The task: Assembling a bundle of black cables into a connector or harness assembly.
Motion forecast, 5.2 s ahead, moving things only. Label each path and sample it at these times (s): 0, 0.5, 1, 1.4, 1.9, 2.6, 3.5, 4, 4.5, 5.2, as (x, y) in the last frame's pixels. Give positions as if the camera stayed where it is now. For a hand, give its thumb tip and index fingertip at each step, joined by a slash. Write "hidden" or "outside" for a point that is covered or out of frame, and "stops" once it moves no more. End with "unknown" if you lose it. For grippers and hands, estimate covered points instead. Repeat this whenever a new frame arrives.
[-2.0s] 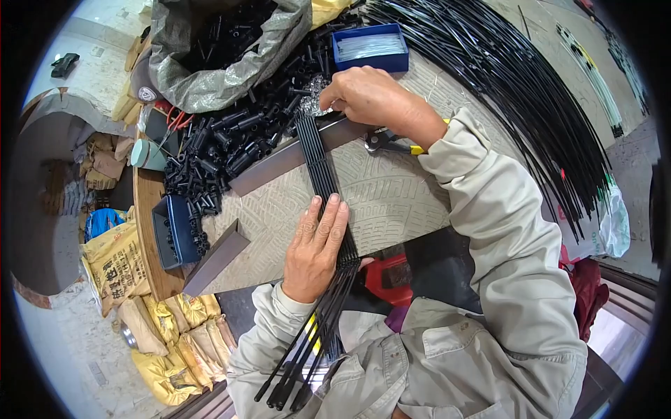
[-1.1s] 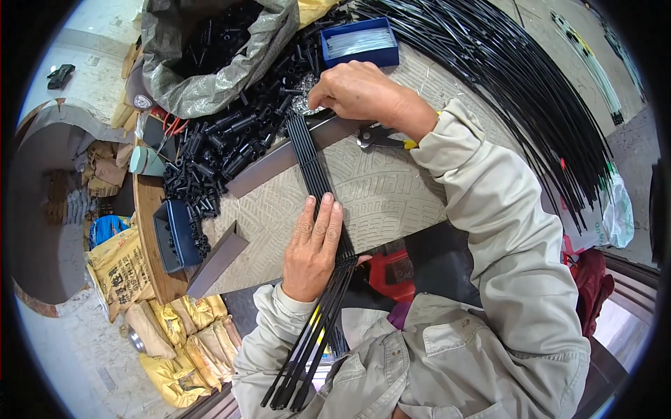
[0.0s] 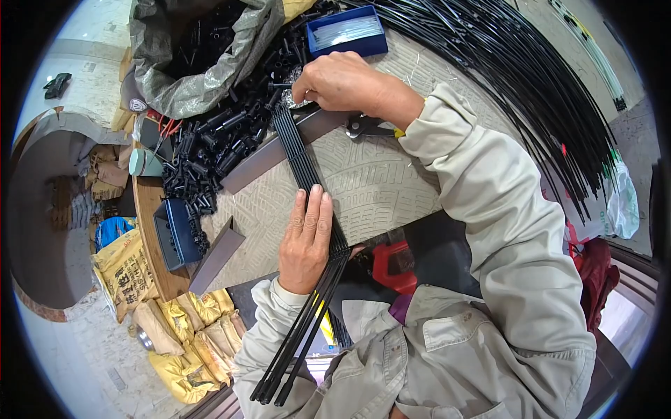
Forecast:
bundle of black umbrella ribs: (337, 245) (338, 244) (339, 242) (344, 243) (344, 241) (343, 243) (347, 249) (350, 250) (350, 250) hidden
thin silver wire: (292, 106) (290, 106) (289, 109) (288, 109) (283, 113) (283, 113) (287, 130) (285, 131) (281, 133) hidden
thin silver wire: hidden hidden hidden hidden hidden hidden hidden hidden (290, 85) (294, 123)
left hand: (328, 229)/(326, 196) (322, 228)/(327, 196) (363, 252)/(332, 198) (359, 246)/(335, 194) (364, 256)/(330, 197) (361, 252)/(344, 201) (376, 263)/(338, 207) stops
right hand: (312, 97)/(303, 99) (308, 97)/(301, 100) (309, 98)/(303, 100) (305, 100)/(301, 98) (327, 84)/(321, 82) (316, 87)/(312, 89) (316, 53)/(310, 48) (358, 25)/(355, 25) (313, 82)/(310, 79) (313, 108)/(305, 110)

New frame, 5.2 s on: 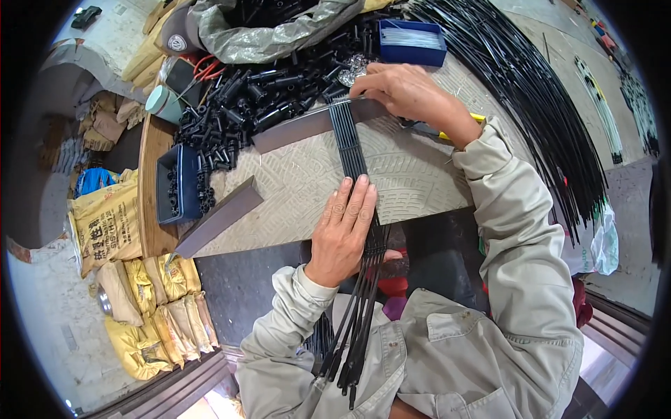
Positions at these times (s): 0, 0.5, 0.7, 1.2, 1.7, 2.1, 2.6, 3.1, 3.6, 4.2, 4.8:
bundle of black umbrella ribs: hidden hidden hidden hidden (374, 236) (374, 237) (375, 237) (375, 237) (375, 238) (369, 222) (364, 224)
thin silver wire: hidden hidden hidden hidden (341, 102) (341, 102) (341, 102) (342, 103) (342, 104) (329, 88) (318, 104)
thin silver wire: (346, 101) (351, 101) (351, 101) (351, 100) (347, 101) (344, 102) (341, 103) (342, 105) (337, 107) (327, 94) (318, 110)
right hand: (368, 93)/(359, 92) (384, 89)/(367, 87) (380, 92)/(363, 90) (370, 85)/(359, 85) (368, 89)/(356, 89) (366, 89)/(355, 88) (362, 86)/(355, 85) (359, 89)/(357, 88) (356, 92)/(350, 87) (403, 27)/(405, 25) (517, 133)/(481, 106)

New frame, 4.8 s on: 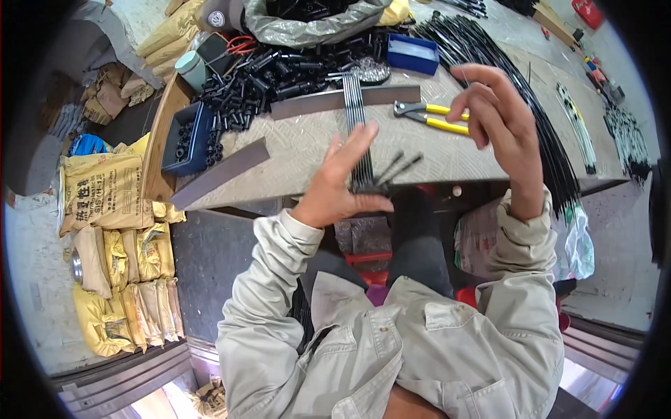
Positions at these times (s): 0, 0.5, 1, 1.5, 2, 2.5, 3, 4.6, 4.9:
bundle of black umbrella ribs: (364, 173) (376, 186) (376, 177) (374, 179) (375, 192) (436, 245) (364, 209) (375, 292) (376, 303)
thin silver wire: (345, 74) (369, 89) (367, 83) (343, 84) (347, 81) (357, 134) (365, 186) (345, 206) (361, 213)
thin silver wire: (344, 79) (367, 93) (365, 87) (342, 88) (346, 85) (358, 139) (368, 191) (347, 212) (363, 218)
thin silver wire: hidden (403, 147) (408, 156) (419, 158) (400, 256) hidden hidden hidden hidden
left hand: (388, 207)/(376, 130) (398, 165)/(410, 134) (391, 166)/(403, 137) (410, 186)/(420, 147) (381, 204)/(390, 153) (374, 218)/(350, 200) (368, 264)/(370, 246) (368, 217)/(377, 204) (370, 226)/(377, 218)
right hand: (480, 95)/(456, 77) (443, 150)/(424, 135) (453, 160)/(425, 150) (435, 162)/(430, 146) (431, 254)/(430, 243) (581, 329)/(583, 313) (382, 292)/(375, 284) (376, 201)/(374, 201) (363, 153)/(361, 146)

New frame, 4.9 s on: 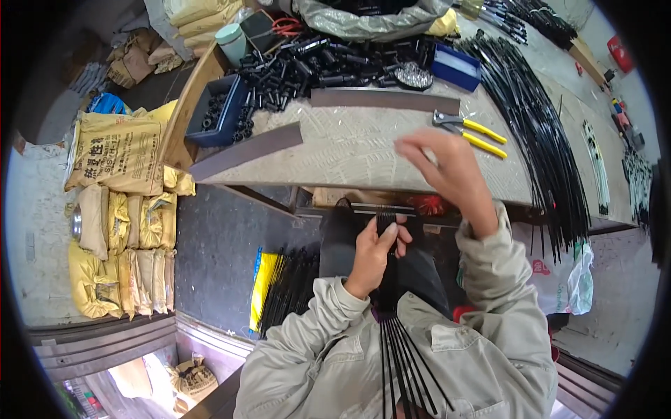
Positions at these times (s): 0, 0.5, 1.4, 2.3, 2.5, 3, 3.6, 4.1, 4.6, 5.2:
bundle of black umbrella ribs: (387, 304) (378, 300) (370, 295) (374, 305) (376, 309) (395, 310) (403, 309) (405, 307) (405, 306) (400, 306)
thin silver wire: (386, 211) (375, 202) (368, 199) (366, 205) (368, 205) (404, 213) (417, 231) (419, 235) (417, 230) (412, 221)
thin silver wire: (387, 216) (376, 208) (370, 206) (367, 211) (369, 212) (405, 219) (419, 238) (420, 241) (418, 236) (415, 227)
small black plastic notched sleeve: hidden hidden hidden hidden (327, 130) (401, 198) (399, 219) (396, 220) (395, 220) (397, 226)
large black plastic umbrella runner: hidden hidden hidden hidden (356, 119) (427, 182) (422, 189) (416, 190) (411, 189) (409, 193)
left hand: (393, 225)/(401, 219) (387, 220)/(395, 217) (375, 217)/(382, 214) (382, 222)/(389, 219) (370, 220)/(377, 216) (386, 222)/(399, 227) (402, 248)/(396, 225) (404, 251)/(395, 226) (404, 246)/(395, 224) (401, 237)/(394, 228)
right hand: (401, 151)/(399, 143) (349, 84)/(345, 73) (290, 111)/(304, 102) (295, 102)/(291, 95) (329, 135)/(310, 116) (404, 195)/(391, 187) (400, 206)/(392, 201) (392, 203)/(395, 201) (387, 202)/(399, 201) (385, 214)/(401, 210)

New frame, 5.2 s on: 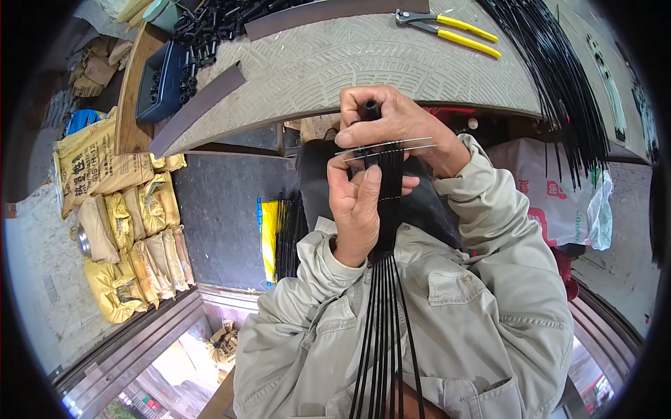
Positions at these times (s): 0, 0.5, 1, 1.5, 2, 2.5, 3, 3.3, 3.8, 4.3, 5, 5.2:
bundle of black umbrella ribs: (384, 253) (376, 255) (377, 257) (381, 258) (383, 252) (376, 259) (371, 259) (369, 258) (371, 258) (371, 257) (375, 256) (377, 261)
thin silver wire: (385, 144) (365, 143) (351, 157) (345, 160) (340, 166) (375, 154) (380, 154) (378, 152) (370, 152) (368, 151) (325, 159) (328, 163)
thin silver wire: (389, 151) (364, 153) (358, 163) (349, 166) (345, 170) (380, 160) (384, 159) (382, 157) (374, 157) (372, 156) (331, 164) (335, 168)
small black plastic notched sleeve: (364, 153) (341, 146) (333, 154) (326, 161) (318, 168) (366, 150) hidden hidden hidden hidden hidden hidden
large black plastic umbrella runner: (371, 110) (424, 151) (396, 174) (384, 187) (378, 188) (426, 96) (365, 116) (362, 115) (355, 118) (350, 121) (291, 141) (292, 150)
left hand: (372, 166)/(365, 156) (355, 169)/(344, 150) (340, 181)/(325, 160) (327, 179)/(324, 160) (316, 190)/(316, 168) (360, 170)/(360, 143) (366, 166)/(367, 145) (364, 165)/(363, 141) (360, 165)/(358, 137) (352, 168)/(350, 141) (299, 180)/(310, 153) (299, 188)/(317, 159)
right hand: (343, 141)/(365, 132) (404, 135)/(372, 128) (355, 186)/(353, 179) (344, 183)/(345, 166) (343, 190)/(340, 179) (465, 64)/(403, 72) (357, 133)/(334, 93) (361, 129)/(330, 86) (361, 132)/(323, 92) (359, 141)/(338, 76) (330, 177)/(329, 171) (328, 185)/(321, 175)

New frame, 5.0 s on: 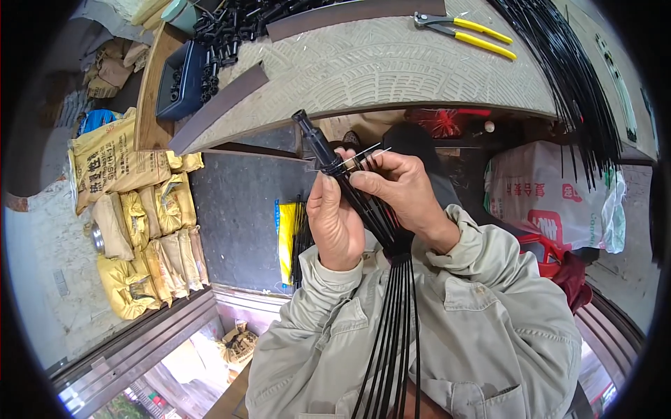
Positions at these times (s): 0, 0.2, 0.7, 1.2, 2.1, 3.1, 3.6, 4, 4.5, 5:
bundle of black umbrella ribs: (398, 256) (400, 261) (387, 221) (436, 155) (434, 124) (405, 178) (371, 219) (362, 249) (303, 233) (285, 238)
thin silver wire: (350, 159) (353, 164) (418, 135) (474, 114) hidden (436, 137) hidden hidden hidden (302, 178)
thin silver wire: (356, 164) (360, 168) (422, 141) (476, 120) hidden (436, 146) hidden hidden hidden (323, 184)
large black plastic umbrella runner: (317, 141) (318, 150) (355, 116) (458, 85) (496, 73) (410, 111) (400, 170) (362, 198) (315, 183) (281, 184)
left hand: (324, 179)/(335, 153) (325, 187)/(343, 159) (308, 192)/(344, 145) (312, 168)/(317, 170) (375, 155)/(381, 158) (314, 194)/(307, 187) (429, 236)/(386, 186) (378, 223)/(365, 195) (331, 212)/(323, 195) (298, 214)/(285, 188)
right hand: (355, 177)/(353, 172) (353, 185)/(346, 176) (373, 162)/(362, 165) (451, 119)/(452, 120) (472, 92)/(460, 103) (414, 149)/(411, 146) (401, 202)/(409, 195) (386, 228)/(394, 219) (348, 220)/(359, 207) (323, 215)/(329, 207)

